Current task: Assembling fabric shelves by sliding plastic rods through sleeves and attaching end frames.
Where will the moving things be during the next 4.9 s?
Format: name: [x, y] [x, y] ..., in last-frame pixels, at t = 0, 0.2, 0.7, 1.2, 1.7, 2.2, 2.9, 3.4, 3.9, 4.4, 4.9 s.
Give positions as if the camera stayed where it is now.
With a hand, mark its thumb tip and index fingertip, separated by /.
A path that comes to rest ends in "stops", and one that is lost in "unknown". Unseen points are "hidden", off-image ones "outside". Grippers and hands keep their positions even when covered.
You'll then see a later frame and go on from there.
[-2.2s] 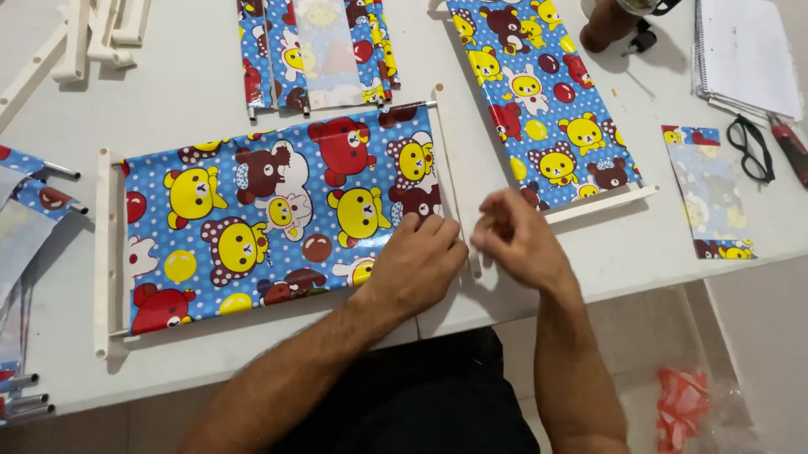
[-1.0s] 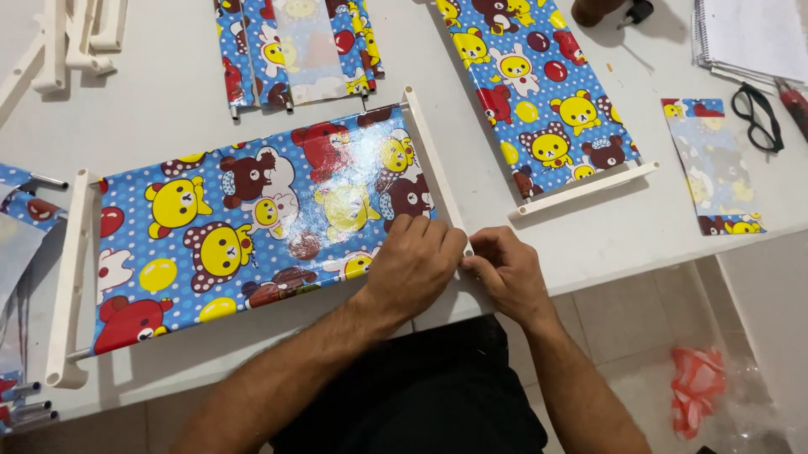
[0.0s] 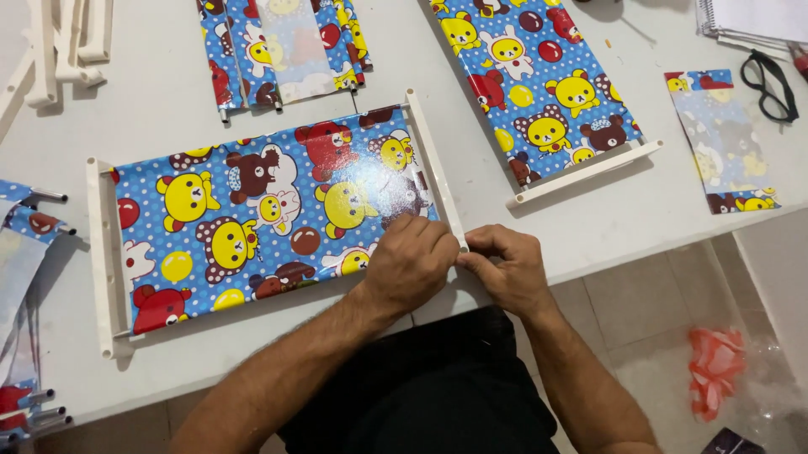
assembled cartoon fabric shelf with white end frames: [273, 219] [280, 218] [303, 218] [310, 223] [320, 210] [328, 228] [362, 308] [358, 306] [394, 278] [406, 337] [387, 225]
left hand: [457, 241]/[441, 250] [465, 248]/[453, 247] [55, 309]/[72, 258] [12, 342]/[105, 238] [36, 373]/[39, 257] outside outside/[29, 340] outside/[41, 329] [42, 340]/[169, 265] [73, 387]/[216, 321] [107, 285]/[173, 293]
right hand: [455, 254]/[463, 240] [456, 255]/[467, 243] [492, 200]/[479, 164] [505, 209]/[472, 149] [491, 235]/[529, 142] [625, 99]/[630, 10] [598, 216]/[597, 171] [691, 232]/[578, 193] [592, 209]/[510, 185] [620, 249]/[498, 241] [547, 233]/[538, 198]

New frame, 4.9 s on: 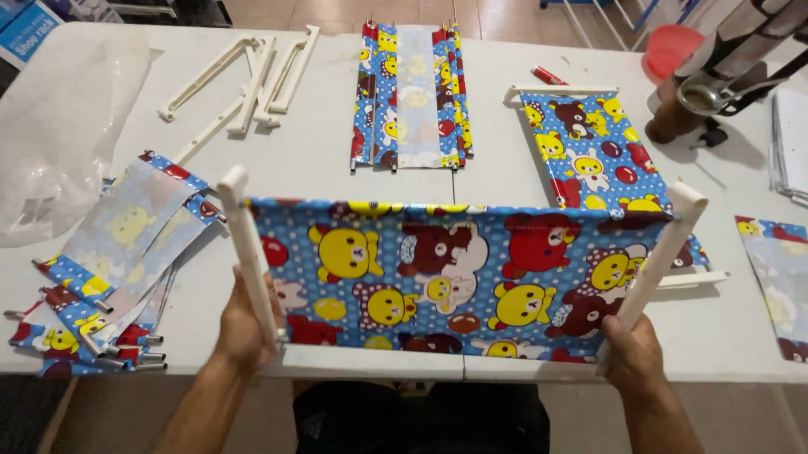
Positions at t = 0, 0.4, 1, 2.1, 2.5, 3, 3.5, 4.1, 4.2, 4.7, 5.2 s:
assembled cartoon fabric shelf with white end frames: [452, 277] [669, 133] [615, 164] stops
cartoon fabric panel with two rods: [410, 96] [410, 96] [410, 96] [400, 108] [362, 181] [389, 242] [405, 259] [404, 261] [404, 261] [400, 263] [395, 270]
white plastic end frame: [278, 83] [278, 83] [278, 83] [278, 83] [278, 83] [278, 83] [278, 83] [282, 91] [295, 125] [559, 274] [490, 270]
left hand: [232, 266]/[271, 287] [297, 276]/[306, 268] [321, 267]/[324, 262] [374, 147]/[352, 136] [297, 195]/[301, 206] [287, 233]/[301, 236] [297, 149]/[286, 137] [264, 116]/[270, 116] [279, 160]/[284, 159] [447, 344]/[448, 320] [437, 335]/[441, 311]
right hand: [604, 316]/[597, 285] [662, 279]/[675, 248] [681, 336]/[698, 330] [557, 324]/[566, 320] [552, 322]/[562, 319] [553, 323]/[561, 322] [506, 336]/[512, 310] [505, 337]/[517, 310] [506, 337]/[519, 310] [558, 314]/[555, 280] [483, 323]/[500, 274]

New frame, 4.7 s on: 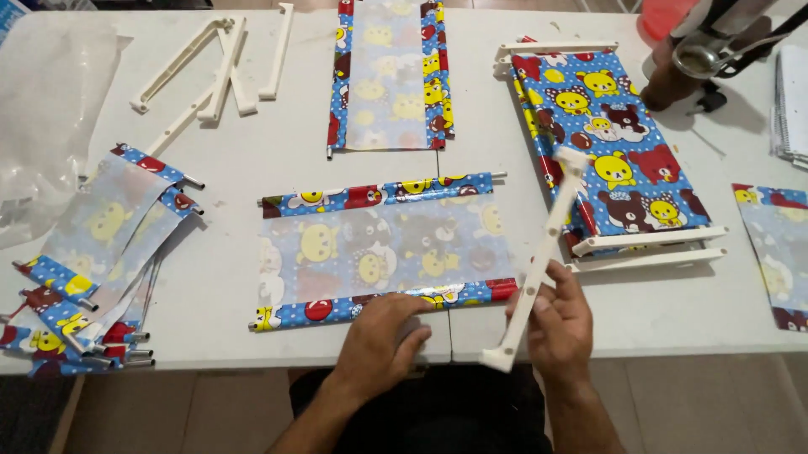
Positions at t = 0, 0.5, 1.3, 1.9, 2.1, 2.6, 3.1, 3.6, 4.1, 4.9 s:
cartoon fabric panel with two rods: [384, 250] [381, 256] [353, 233] [334, 251] [336, 246] [336, 246] [339, 250] [339, 254] [340, 253] [337, 231]
white plastic end frame: [539, 259] [469, 254] [580, 252] [505, 155] [494, 186] [499, 218] [503, 230] [494, 235] [489, 231] [476, 228]
left hand: [426, 331]/[428, 307] [420, 321]/[423, 298] [365, 175]/[369, 174] [431, 187]/[424, 178] [425, 176]/[420, 168] [430, 170]/[424, 167] [443, 182]/[430, 169] [447, 194]/[436, 176] [437, 173]/[434, 171] [474, 285]/[469, 276]
right hand: [539, 299]/[538, 264] [465, 309]/[484, 259] [584, 291]/[573, 270] [499, 169]/[494, 156] [496, 169]/[479, 165] [501, 191]/[486, 161] [493, 194]/[485, 154] [484, 201]/[485, 158] [480, 195]/[480, 151] [472, 321]/[482, 259]

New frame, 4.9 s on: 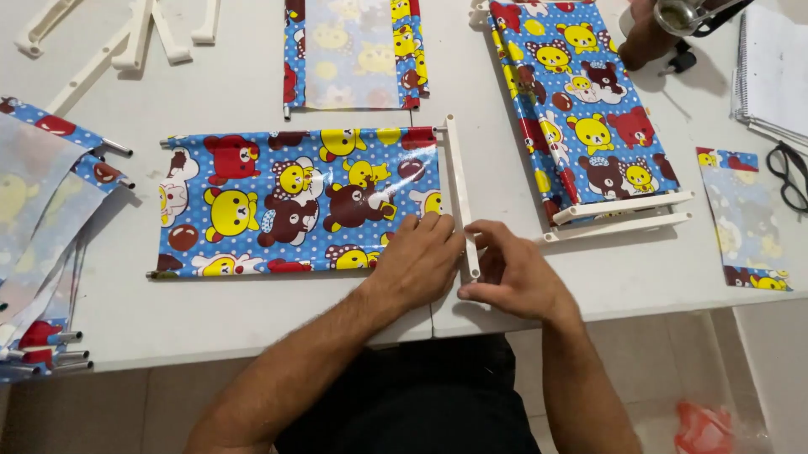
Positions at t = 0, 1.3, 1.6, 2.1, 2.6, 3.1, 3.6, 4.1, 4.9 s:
cartoon fabric panel with two rods: [303, 202] [301, 209] [301, 211] [320, 207] [394, 125] [476, 103] [408, 96] [412, 196] [365, 223]
white plastic end frame: [462, 198] [459, 184] [458, 186] [480, 198] [338, 313] [370, 241] [379, 224] [224, 286] [211, 267]
white plastic end frame: [210, 19] [210, 19] [210, 19] [210, 19] [210, 19] [210, 19] [210, 19] [210, 19] outside
left hand: [458, 257]/[452, 248] [470, 252]/[457, 251] [469, 251]/[457, 251] [446, 318]/[434, 285] [234, 198]/[245, 159] [281, 158]/[290, 136] [307, 180]/[314, 183] [247, 154]/[282, 150] [247, 49]/[226, 36]
right hand: [459, 296]/[468, 230] [482, 268]/[481, 245] [475, 268]/[477, 247] [480, 277]/[476, 238] [465, 329]/[462, 288] [510, 227]/[530, 207] [460, 182]/[467, 189] [443, 307]/[433, 272] [495, 294]/[505, 290]

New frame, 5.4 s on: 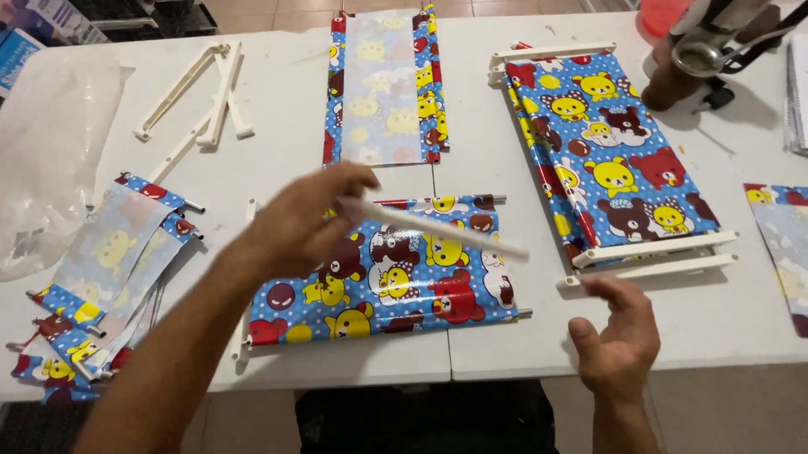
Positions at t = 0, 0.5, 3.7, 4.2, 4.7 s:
cartoon fabric panel with two rods: [385, 271] [374, 268] [357, 266] [349, 273] [352, 266]
white plastic end frame: [436, 230] [551, 336] hidden hidden hidden
left hand: [358, 211]/[374, 191] [482, 208]/[484, 180] [459, 213]/[456, 208] stops
right hand: [574, 320]/[599, 280] [555, 312]/[545, 291] unknown

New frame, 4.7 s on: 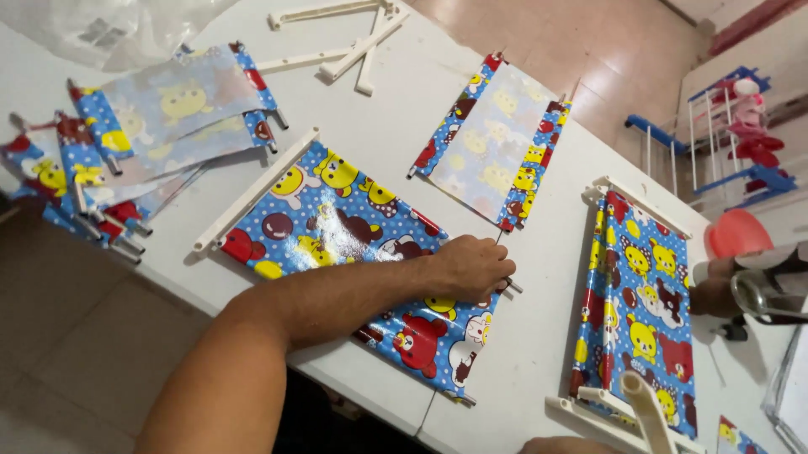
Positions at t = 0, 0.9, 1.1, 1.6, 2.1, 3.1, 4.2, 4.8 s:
cartoon fabric panel with two rods: [366, 259] [382, 256] [382, 254] [376, 252] [377, 251] [378, 243] [395, 251] [399, 252]
white plastic end frame: [258, 189] [258, 189] [258, 189] [258, 189] [258, 189] [250, 173] [265, 192] [266, 196]
white plastic end frame: hidden [544, 330] [539, 339] [530, 338] [527, 340] [510, 320] [532, 308] [534, 309]
left hand: [504, 285]/[499, 278] [528, 256]/[526, 255] [528, 258]/[527, 256] [521, 266]/[529, 258] [523, 263]/[528, 263] [470, 369]/[466, 363] [505, 393]/[487, 382] [513, 395]/[495, 384]

